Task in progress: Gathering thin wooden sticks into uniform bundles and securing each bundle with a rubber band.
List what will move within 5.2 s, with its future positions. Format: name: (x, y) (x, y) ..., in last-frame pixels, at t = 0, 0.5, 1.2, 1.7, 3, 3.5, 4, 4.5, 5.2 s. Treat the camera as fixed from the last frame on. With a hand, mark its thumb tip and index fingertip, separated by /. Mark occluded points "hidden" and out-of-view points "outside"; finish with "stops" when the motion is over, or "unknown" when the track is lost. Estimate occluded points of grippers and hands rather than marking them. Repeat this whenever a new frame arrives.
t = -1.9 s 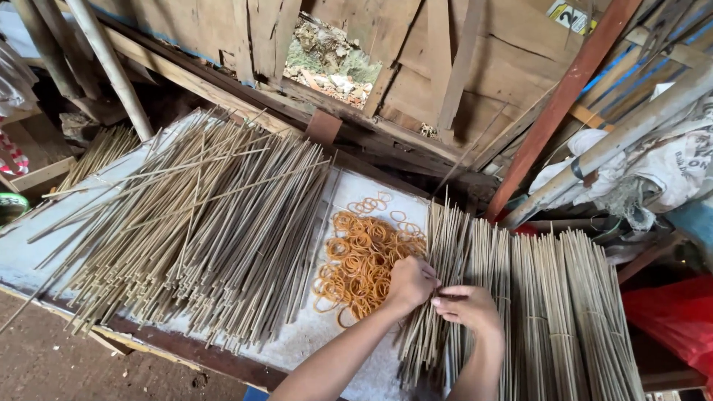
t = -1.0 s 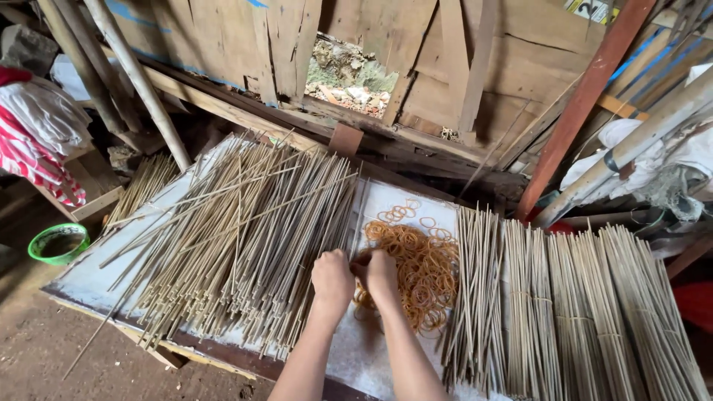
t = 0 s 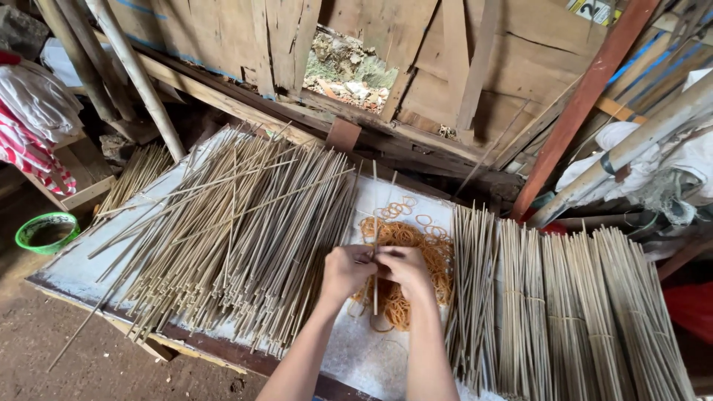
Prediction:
few thin wooden sticks: (375, 247) (474, 289) hidden hidden hidden hidden hidden hidden hidden
few thin wooden sticks: hidden hidden hidden (337, 266) (476, 293) hidden hidden hidden hidden
few thin wooden sticks: hidden hidden hidden hidden hidden hidden (340, 259) (340, 258) (415, 241)
left hand: (377, 267)/(372, 251) (462, 305)/(479, 306) (319, 277)/(324, 276) (333, 283)/(328, 288) (477, 329)/(473, 318) (335, 266)/(335, 262) (322, 294)/(322, 293) (334, 288)/(328, 276) (415, 270)/(411, 263)
right hand: (375, 256)/(379, 250) (472, 297)/(475, 288) (366, 274)/(364, 278) (354, 269)/(358, 269) (475, 288)/(481, 283) (389, 261)/(392, 253) (336, 258)/(340, 248) (340, 255)/(346, 250) (413, 281)/(418, 266)

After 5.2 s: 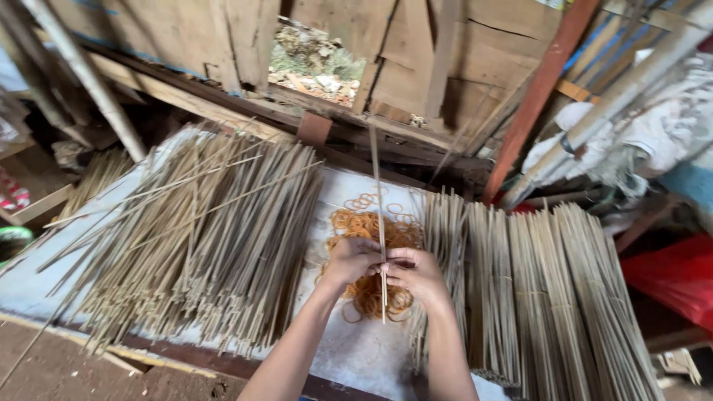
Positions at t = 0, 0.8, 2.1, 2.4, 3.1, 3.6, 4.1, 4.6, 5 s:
few thin wooden sticks: (380, 228) (435, 268) hidden hidden hidden hidden hidden hidden hidden
few thin wooden sticks: hidden hidden (294, 257) (294, 259) (299, 257) (300, 266) (302, 267) (340, 251) (437, 280)
left hand: (381, 257)/(378, 250) (424, 268)/(433, 267) (285, 276)/(284, 274) (287, 272)/(284, 275) (291, 277)/(286, 273) (289, 281)/(287, 276) (303, 286)/(292, 283) (343, 281)/(339, 268) (428, 284)/(425, 275)
right hand: (379, 268)/(384, 254) (434, 277)/(440, 268) (291, 268)/(299, 264) (291, 269)/(295, 262) (294, 266)/(302, 262) (294, 262)/(301, 262) (296, 263)/(312, 251) (336, 247)/(346, 239) (435, 275)/(445, 267)

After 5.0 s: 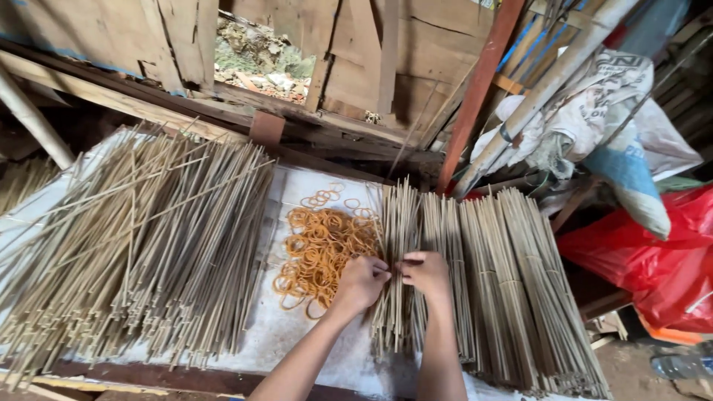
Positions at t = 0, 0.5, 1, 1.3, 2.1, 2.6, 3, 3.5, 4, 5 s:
bundle of thin wooden sticks: (397, 270) (399, 268) (403, 266) (402, 266) (410, 266) (408, 258) (406, 254) (448, 172) (442, 200) (439, 211)
left hand: (388, 274)/(386, 266) (403, 289)/(393, 275) (400, 296)/(399, 277) (391, 284)/(390, 270) (391, 286)/(385, 263) (394, 265)/(394, 265) (364, 253)/(343, 223) (461, 211)/(445, 174) (447, 236)/(434, 201) (451, 253)/(439, 235)
right hand: (396, 265)/(405, 256) (402, 253)/(418, 259) (388, 266)/(413, 268) (388, 265)/(406, 271) (396, 271)/(409, 268) (404, 263)/(419, 254) (400, 265)/(410, 252) (401, 232)/(425, 199) (387, 260)/(401, 234) (386, 269)/(391, 255)

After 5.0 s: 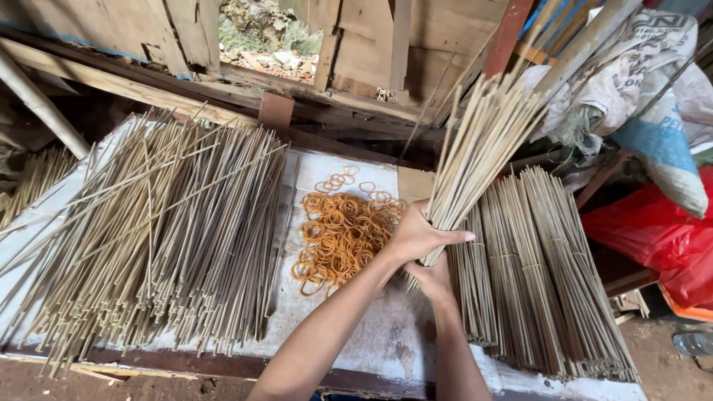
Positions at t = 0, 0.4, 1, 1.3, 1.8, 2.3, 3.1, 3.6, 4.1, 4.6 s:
bundle of thin wooden sticks: (457, 195) (458, 183) (268, 283) (263, 291) (273, 292) (310, 277) (263, 302) (270, 314) (286, 311) (297, 302)
orange rubber band: hidden hidden hidden hidden (371, 269) (381, 268) (398, 269) (408, 266) (380, 264) (344, 268)
left hand: (470, 240)/(457, 221) (479, 229)/(455, 215) (336, 263)/(339, 253) (311, 266)/(316, 257) (319, 274)/(325, 258) (346, 268)/(349, 246) (289, 291)/(315, 278) (317, 304)/(319, 294) (302, 309)/(326, 286) (331, 299)/(336, 254)
right hand: (401, 256)/(406, 241) (407, 244)/(412, 231) (372, 227)/(371, 233) (401, 236)/(402, 193) (368, 275)/(370, 270) (382, 267)/(385, 259) (379, 310)/(386, 236) (403, 301)/(384, 246) (372, 315)/(392, 290) (445, 271)/(419, 246)

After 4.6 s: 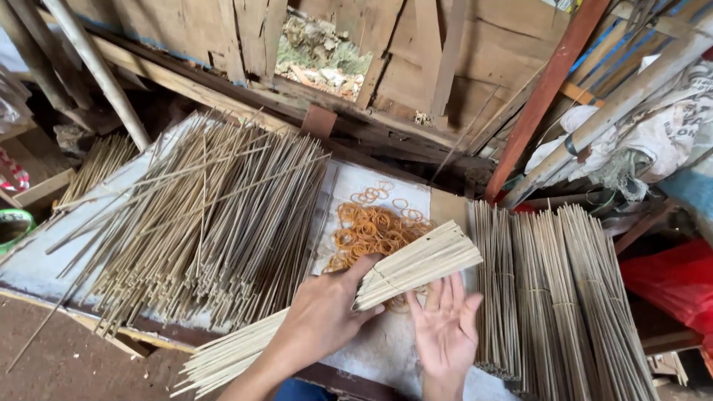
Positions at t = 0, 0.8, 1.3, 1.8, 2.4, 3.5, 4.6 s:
bundle of thin wooden sticks: (334, 306) (307, 309) (365, 287) (367, 286) (355, 281) (514, 277) (488, 279)
orange rubber band: (382, 280) (395, 306) hidden hidden (381, 284) (517, 273) hidden
pile of orange rubber bands: (377, 243) (377, 243) (377, 243) (377, 243) (377, 243) (377, 243) (382, 256)
left hand: (367, 309)/(377, 265) (345, 305)/(364, 297) (344, 276)/(345, 282) (333, 279)/(337, 292) (316, 271)/(325, 283) (510, 305)/(503, 275) (457, 291)/(455, 267)
right hand: (481, 298)/(456, 269) (395, 324)/(405, 282) (368, 309)/(375, 266) (377, 307)/(380, 272) (408, 301)/(414, 271) (501, 321)/(533, 292) (455, 303)/(471, 274)

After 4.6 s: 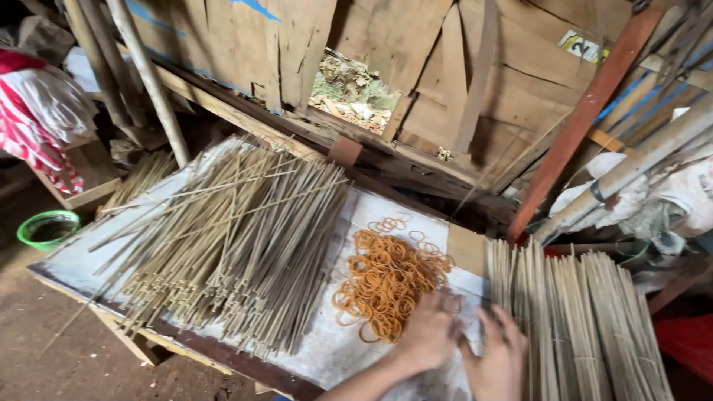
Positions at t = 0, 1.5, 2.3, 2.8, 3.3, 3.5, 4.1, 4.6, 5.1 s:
pile of orange rubber bands: (390, 281) (373, 260) stops
few thin wooden sticks: hidden hidden hidden (284, 222) (286, 207) (287, 210) (302, 251) (311, 240) (337, 231)
left hand: (462, 323)/(461, 298) (251, 248)/(263, 235) (234, 236)/(230, 240) (281, 247)/(282, 249) (275, 258)/(269, 255) (275, 259)/(268, 253) (246, 241)/(243, 255) (279, 239)/(260, 209) (340, 283)/(344, 280)
right hand: (461, 338)/(479, 309) (293, 249)/(298, 251) (278, 240)/(285, 239) (294, 237)/(291, 240) (279, 251)/(285, 246) (275, 259)/(280, 249) (297, 302)/(297, 287) (319, 306)/(315, 290) (342, 314)/(333, 298)

